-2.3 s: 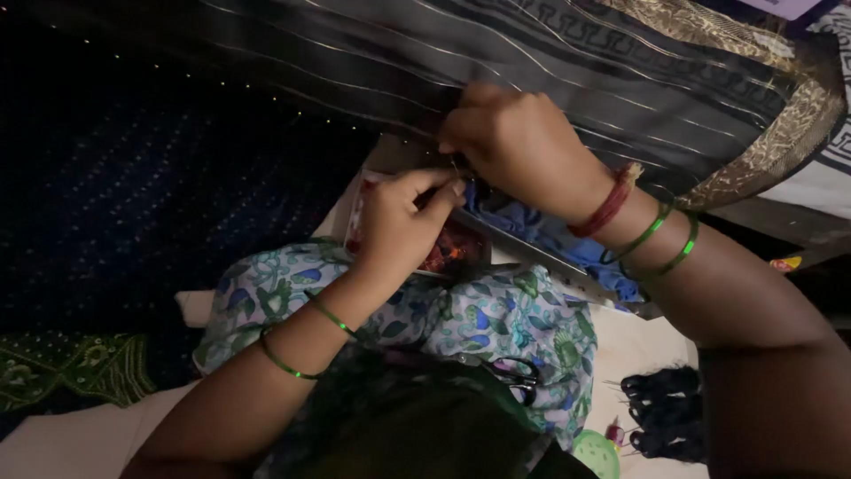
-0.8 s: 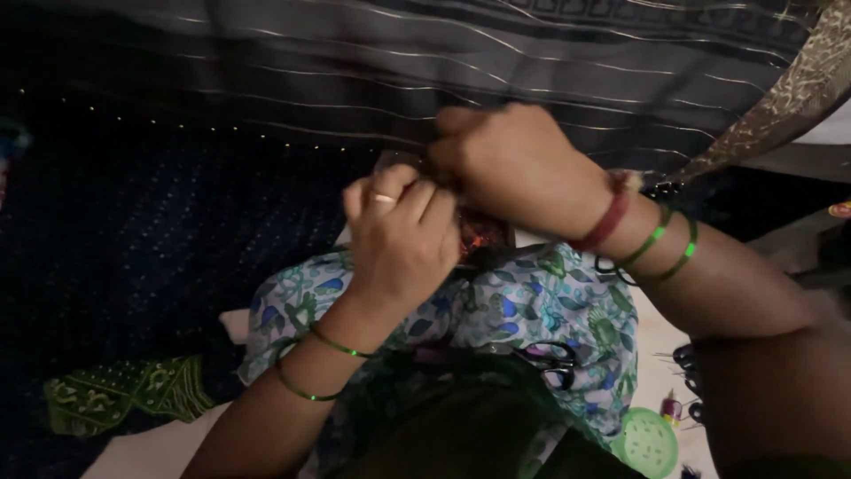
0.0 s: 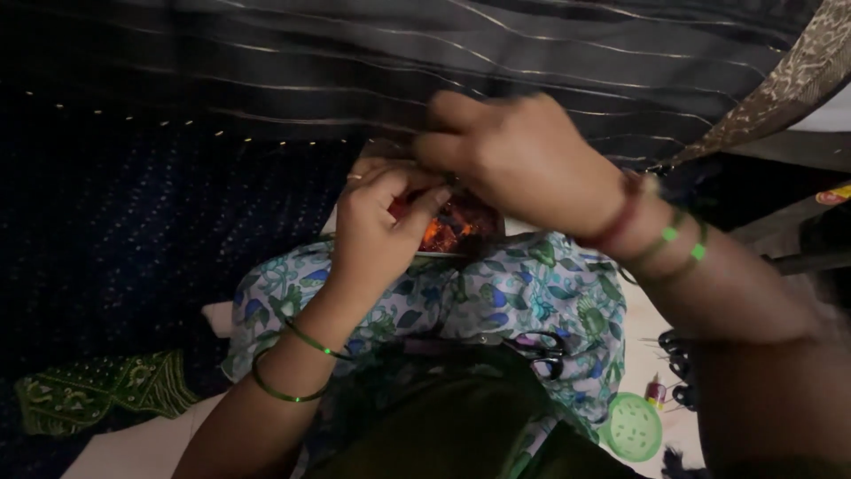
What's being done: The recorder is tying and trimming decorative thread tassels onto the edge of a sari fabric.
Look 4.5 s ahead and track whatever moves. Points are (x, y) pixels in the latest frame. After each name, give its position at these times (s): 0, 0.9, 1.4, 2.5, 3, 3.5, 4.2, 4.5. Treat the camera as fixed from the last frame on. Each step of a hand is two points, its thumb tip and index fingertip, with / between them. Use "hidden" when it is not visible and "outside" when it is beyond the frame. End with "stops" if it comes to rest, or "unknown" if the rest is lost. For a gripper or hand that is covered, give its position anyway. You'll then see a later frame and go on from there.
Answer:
gold tying thread: (452, 182) (456, 194) (435, 184) (444, 177) (454, 188) (456, 194) (459, 201) (460, 204)
left hand: (444, 193)/(437, 182) (456, 207)/(438, 196) (427, 195)/(419, 184) (434, 188)/(425, 184) (448, 201)/(446, 191) (438, 194)/(437, 192) (426, 217)/(432, 206) (464, 228)/(458, 214)
right hand: (449, 166)/(439, 157) (465, 184)/(460, 189) (453, 181)/(454, 182) (455, 183)/(462, 184) (469, 206)/(462, 196) (454, 196)/(447, 170) (475, 175)/(464, 167) (481, 187)/(486, 185)

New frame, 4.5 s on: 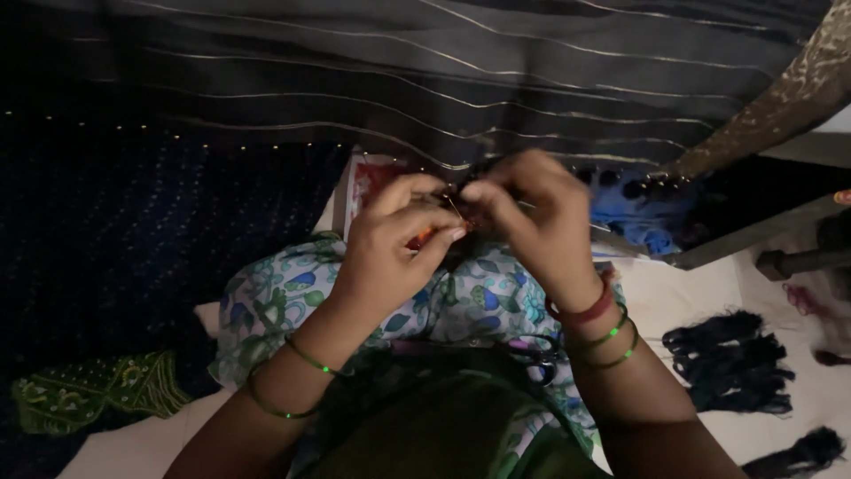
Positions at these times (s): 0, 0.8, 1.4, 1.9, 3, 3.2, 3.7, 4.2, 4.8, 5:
black-handled scissors: (516, 350) (516, 350) (516, 350) (516, 350) (516, 350) (516, 350) (516, 350) (514, 348) (513, 347) (494, 357)
gold tying thread: (455, 209) (443, 199) (450, 197) (456, 199) (500, 230) (500, 225) (458, 216) (439, 196) (413, 216) (413, 216)
left hand: (459, 234)/(453, 220) (425, 195)/(421, 194) (433, 201)/(433, 198) (435, 199)/(440, 195) (452, 215)/(439, 209) (456, 218)/(445, 210) (415, 188)/(406, 200) (423, 215)/(421, 213) (249, 73)/(261, 51) (248, 89)/(256, 58)
right hand: (476, 190)/(481, 188) (480, 205)/(448, 191) (460, 216)/(448, 200) (461, 193)/(462, 154) (485, 216)/(487, 190) (473, 205)/(473, 202) (472, 199)/(481, 203) (456, 283)/(455, 273) (541, 384)/(525, 367) (514, 398)/(505, 377)

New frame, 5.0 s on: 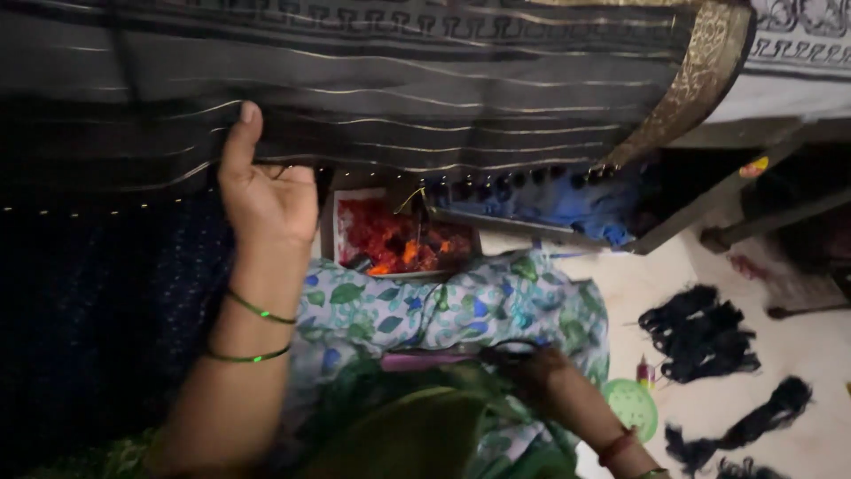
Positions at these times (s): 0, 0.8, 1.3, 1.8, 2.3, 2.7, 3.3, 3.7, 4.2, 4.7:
black sari with gold stripes: (406, 87) (383, 124) (395, 149) (426, 104) (426, 104) (426, 104) (426, 104) (426, 104) (424, 85) (435, 87)
black-handled scissors: (495, 354) (520, 371) (512, 376) (539, 356) (555, 299) (547, 293) (533, 283) (532, 278) (560, 269) (580, 256)
gold tying thread: (414, 198) (414, 198) (414, 198) (414, 198) (448, 164) (456, 164) (475, 163) (486, 169) (472, 161) hidden
short black thread tuft: hidden hidden hidden hidden hidden hidden hidden hidden (456, 168) (478, 172)
left hand: (247, 111)/(251, 85) (228, 112)/(244, 77) (268, 123)/(277, 105) (374, 237)/(364, 241) (424, 166)/(430, 177) (427, 169)/(430, 175) (441, 182)/(433, 184) (442, 188)/(438, 194) (446, 174)/(447, 159) (470, 174)/(476, 167)
right hand: (518, 389)/(507, 370) (551, 402)/(534, 376) (540, 405)/(543, 392) (561, 413)/(545, 388) (557, 357)/(566, 346) (546, 351)/(558, 340) (566, 345)/(558, 340) (546, 337)/(555, 332) (571, 331)/(581, 322) (596, 328)/(612, 314)

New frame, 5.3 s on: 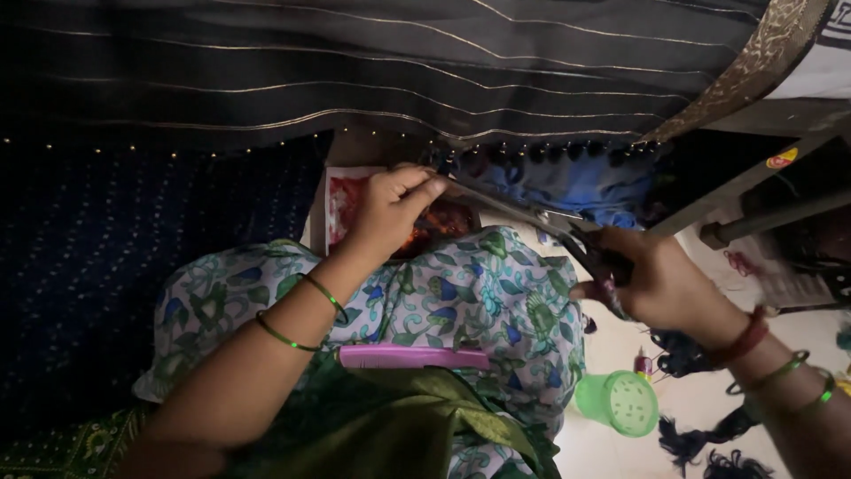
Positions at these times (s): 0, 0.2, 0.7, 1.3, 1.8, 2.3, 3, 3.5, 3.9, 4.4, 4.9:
black sari with gold stripes: (412, 67) (412, 67) (412, 67) (412, 67) (412, 67) (423, 63) (356, 107) stops
black-handled scissors: (552, 226) (542, 211) (529, 221) (465, 344) stops
short black thread tuft: (443, 180) (443, 181) (435, 190) (412, 211) hidden hidden (457, 248) (476, 294) stops
black thread tassel with needle: (589, 325) (589, 325) (589, 325) (589, 325) (589, 325) (589, 325) (589, 325) (589, 325) (589, 325) (581, 303) (613, 236)
left hand: (440, 184)/(443, 184) (438, 186)/(441, 189) (435, 196)/(439, 200) (405, 210)/(418, 212) (407, 215)/(388, 177) (445, 155)/(447, 141) (447, 229)/(453, 226) (440, 299)/(451, 265) (390, 289)/(393, 264) (390, 295)/(392, 273) (408, 286)/(414, 268)
right hand: (577, 295)/(592, 259) (563, 278)/(587, 238) (552, 284)/(579, 259) (504, 347)/(492, 336) (427, 245)/(427, 240) (481, 262)/(483, 253) (483, 277)/(481, 265) (484, 313)/(484, 302) (576, 295)/(577, 297) (569, 321)/(569, 326) (572, 276)/(576, 275)

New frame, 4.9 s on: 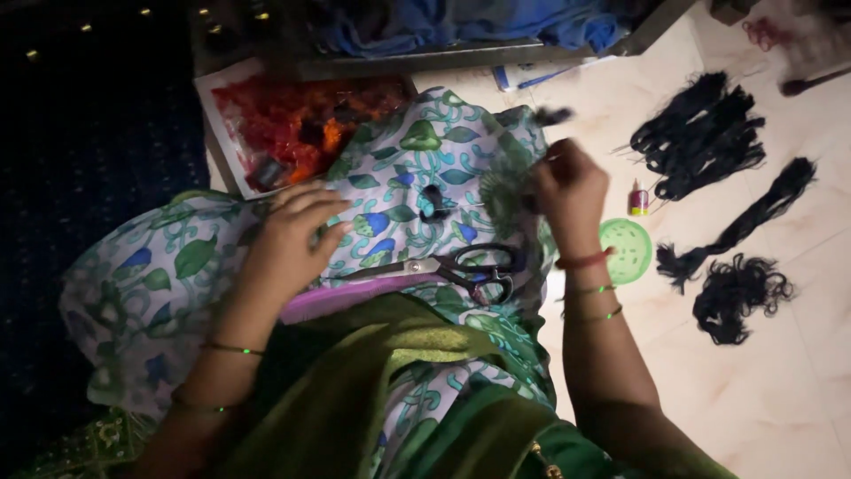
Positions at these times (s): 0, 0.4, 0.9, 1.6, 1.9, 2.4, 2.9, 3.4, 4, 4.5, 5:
black sari with gold stripes: (86, 13) (86, 13) (86, 13) (86, 13) (86, 13) (86, 13) (86, 13) (86, 13) outside outside (111, 1)
black thread tassel with needle: (552, 120) (215, 284) (190, 294) (145, 324) (149, 325) outside (75, 372) (80, 358) hidden hidden hidden
left hand: (345, 228)/(346, 204) (376, 237)/(369, 217) (364, 233)/(361, 220) (376, 241)/(376, 230) (379, 247)/(376, 243) (376, 220)/(374, 210) (373, 237)/(364, 231) (364, 235)/(360, 230) (242, 42)/(246, 32) (249, 86)/(253, 78) (267, 163)/(267, 153)
right hand: (543, 163)/(547, 160) (385, 222)/(380, 216) (389, 212)/(384, 185) (372, 234)/(360, 210) (389, 199)/(390, 197) (391, 190)/(392, 181) (386, 193)/(393, 188) (385, 188)/(388, 186) (405, 171)/(405, 167) (386, 163)/(390, 154) (320, 146)/(276, 130)

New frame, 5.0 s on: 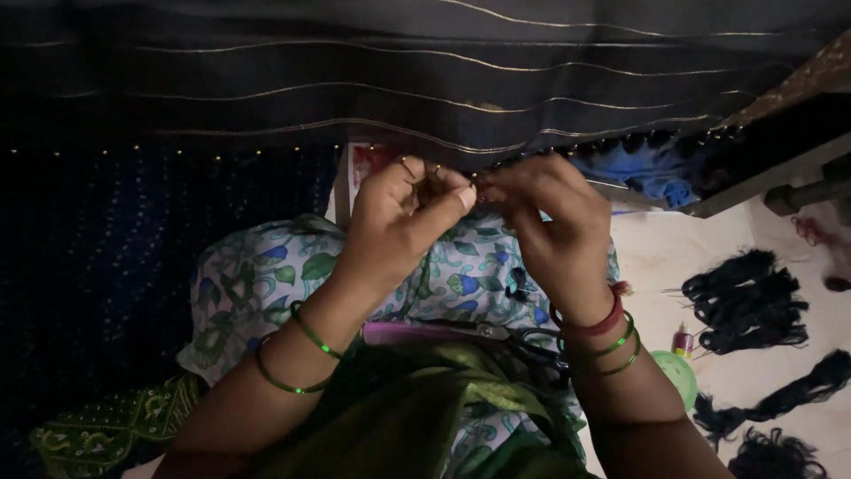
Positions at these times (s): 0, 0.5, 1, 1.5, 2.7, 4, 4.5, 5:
black sari with gold stripes: (432, 73) (430, 76) (427, 76) (431, 74) (470, 60) (448, 57) (457, 55) (458, 63)
black thread tassel with needle: (484, 194) (485, 197) (484, 200) (487, 199) (490, 216) (497, 172) (480, 188) (507, 184)
left hand: (467, 197)/(466, 190) (464, 200)/(471, 196) (465, 199)/(473, 198) (468, 203)/(472, 195) (481, 165)/(506, 169) (480, 159)/(499, 189) (477, 144)/(499, 155) (494, 166)/(508, 168)
right hand: (507, 197)/(492, 178) (514, 193)/(495, 186) (508, 189)/(495, 181) (509, 193)/(498, 188) (539, 172)/(538, 164) (535, 143)/(565, 145) (543, 158)/(554, 161) (595, 137)/(617, 138)

